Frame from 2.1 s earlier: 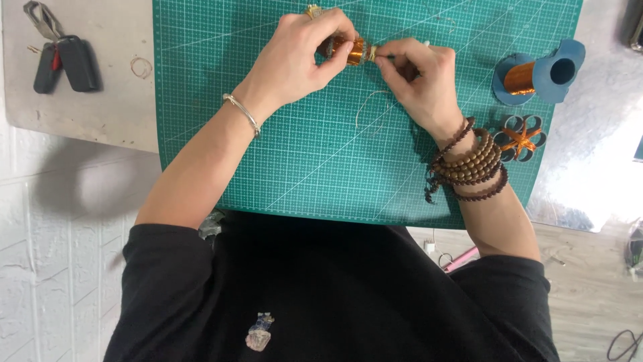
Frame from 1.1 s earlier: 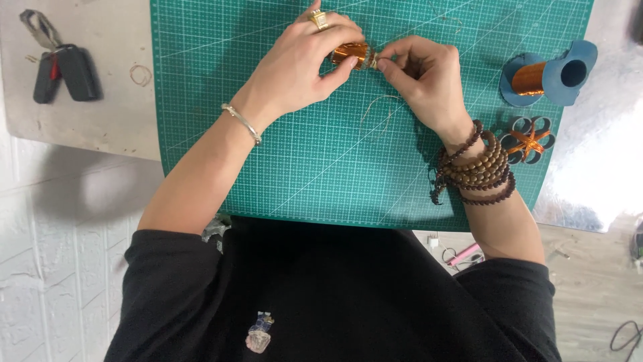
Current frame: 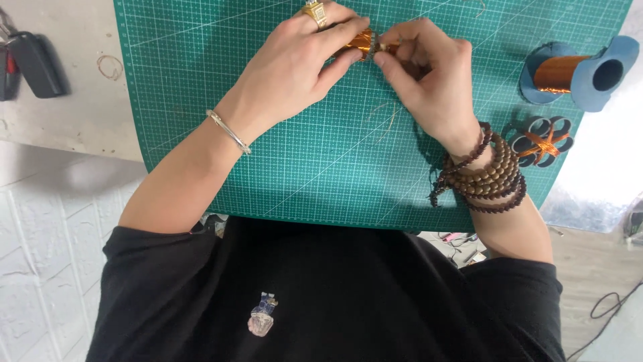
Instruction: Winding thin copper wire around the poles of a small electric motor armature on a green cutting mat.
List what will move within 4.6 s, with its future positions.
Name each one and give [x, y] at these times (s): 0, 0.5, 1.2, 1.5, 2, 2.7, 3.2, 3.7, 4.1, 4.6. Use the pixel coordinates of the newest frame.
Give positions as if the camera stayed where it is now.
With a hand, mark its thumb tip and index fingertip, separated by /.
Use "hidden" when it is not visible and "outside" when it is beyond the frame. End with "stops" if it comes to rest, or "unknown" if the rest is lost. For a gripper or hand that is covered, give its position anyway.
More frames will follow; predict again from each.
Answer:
thin copper wire strand: [379, 107] [366, 103] [361, 105] [362, 106] [363, 108] [362, 106] [364, 105] [364, 105] [368, 104] [370, 105]
left hand: [358, 49]/[366, 23] [359, 59]/[366, 25] [364, 60]/[369, 27] [364, 60]/[370, 25] [365, 58]/[372, 23] [367, 59]/[374, 23] [369, 58]/[375, 25] [369, 62]/[375, 3] stops
right hand: [375, 52]/[385, 45] [388, 47]/[386, 53] [387, 51]/[385, 53] [383, 50]/[383, 52] [391, 54]/[393, 57] [392, 52]/[395, 56] [393, 50]/[396, 54] [395, 48]/[394, 50] stops

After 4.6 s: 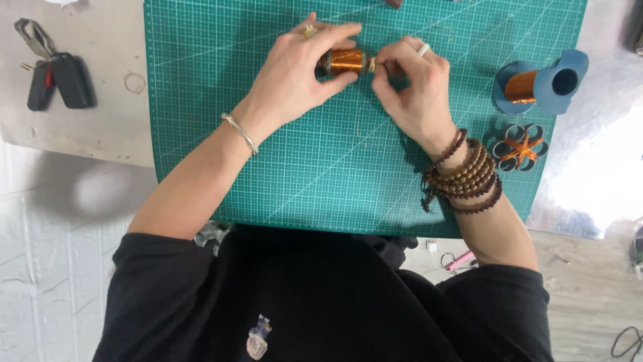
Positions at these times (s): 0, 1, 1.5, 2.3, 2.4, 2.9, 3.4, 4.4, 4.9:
thin copper wire strand: [360, 113] [367, 108] [398, 82] [393, 89] [394, 82] [388, 84] [389, 87] [391, 81] [393, 82]
left hand: [355, 78]/[361, 29] [356, 75]/[360, 27] [362, 73]/[369, 26] [371, 69]/[368, 68] [370, 66]/[365, 66] [376, 74]/[372, 72] [380, 80]/[378, 83] [376, 88]/[385, 83] [380, 101]/[392, 82]
right hand: [382, 64]/[380, 67] [390, 62]/[388, 65] [449, 37]/[448, 46] [392, 79]/[390, 83] [403, 78]/[397, 81] [391, 86]/[386, 86] [394, 87]/[388, 92] [396, 86]/[395, 91] [396, 82]/[393, 86]

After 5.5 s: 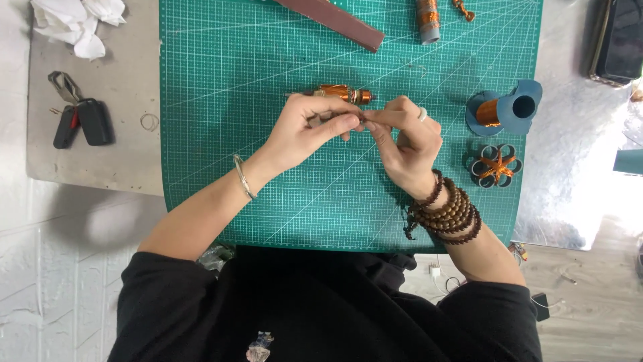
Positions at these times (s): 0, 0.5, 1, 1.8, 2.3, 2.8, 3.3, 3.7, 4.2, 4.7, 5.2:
left hand: [356, 120]/[367, 121] [356, 127]/[362, 122] [356, 130]/[362, 128] [353, 117]/[355, 120] [359, 125]/[357, 131] [356, 124]/[352, 125] [354, 122]/[351, 126] [357, 121]/[356, 117] [356, 123]/[355, 123] stops
right hand: [368, 115]/[363, 115] [362, 126]/[365, 124] [366, 126]/[366, 123] [369, 123]/[372, 125] [365, 122]/[372, 127] [362, 125]/[367, 116] [365, 120]/[369, 123] [363, 122]/[366, 126] [366, 123]/[369, 127] [371, 122]/[373, 127] [368, 125]/[367, 126]

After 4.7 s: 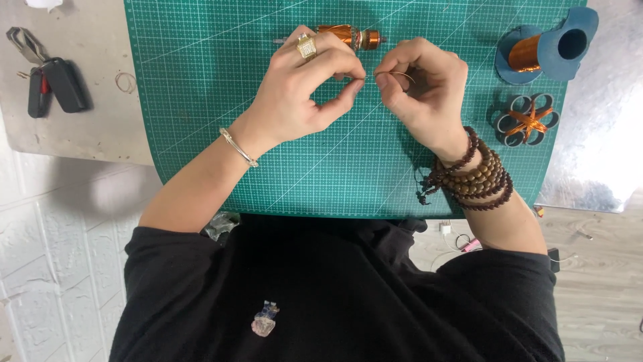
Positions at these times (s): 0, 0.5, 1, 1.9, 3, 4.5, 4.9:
thin copper wire strand: [380, 74] [369, 78] [374, 81] [361, 87] [367, 76] [373, 83] [368, 77]
right hand: [379, 71]/[382, 77] [376, 75]/[374, 76] [377, 73]/[376, 79] [365, 85]/[366, 92] [370, 80]/[373, 81] [380, 81]/[380, 85] [374, 80]/[376, 79]

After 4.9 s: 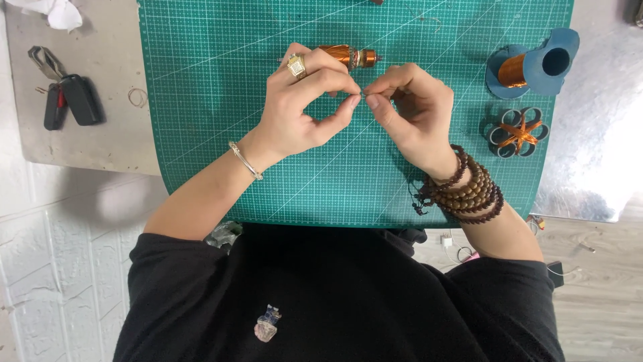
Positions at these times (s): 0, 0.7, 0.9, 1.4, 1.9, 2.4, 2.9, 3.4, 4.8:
thin copper wire strand: [364, 93] [362, 89] [365, 93] [365, 103] [364, 96] [355, 92] [340, 76] [366, 89] [369, 93]
left hand: [357, 93]/[355, 94] [356, 86]/[353, 92] [362, 92]/[357, 98] [359, 99]/[357, 102] [359, 93]/[357, 92] [349, 86]/[347, 89] [331, 68]/[333, 75] [356, 79]/[357, 80] [361, 100]/[367, 91]
right hand: [370, 95]/[372, 94] [371, 96]/[363, 87] [369, 95]/[368, 92] [370, 100]/[370, 104] [369, 94]/[369, 101] [363, 101]/[355, 95] [341, 125]/[343, 85] [376, 86]/[366, 90] [373, 95]/[371, 94]

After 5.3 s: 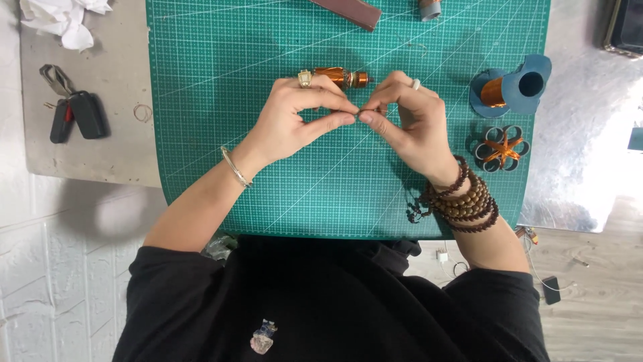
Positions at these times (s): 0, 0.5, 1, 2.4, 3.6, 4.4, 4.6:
thin copper wire strand: [359, 115] [356, 110] [357, 114] [358, 113] [348, 99] [353, 101] [354, 102]
left hand: [353, 115]/[357, 113] [352, 113]/[357, 109] [353, 122]/[357, 114] [357, 118]/[357, 116] [346, 97]/[345, 99] [349, 101]/[349, 103] [346, 101]/[351, 96]
right hand: [358, 111]/[363, 111] [355, 107]/[362, 105] [354, 115]/[360, 116] [361, 111]/[361, 121] [350, 102]/[376, 68] [352, 103]/[355, 100] [354, 107]/[355, 105]

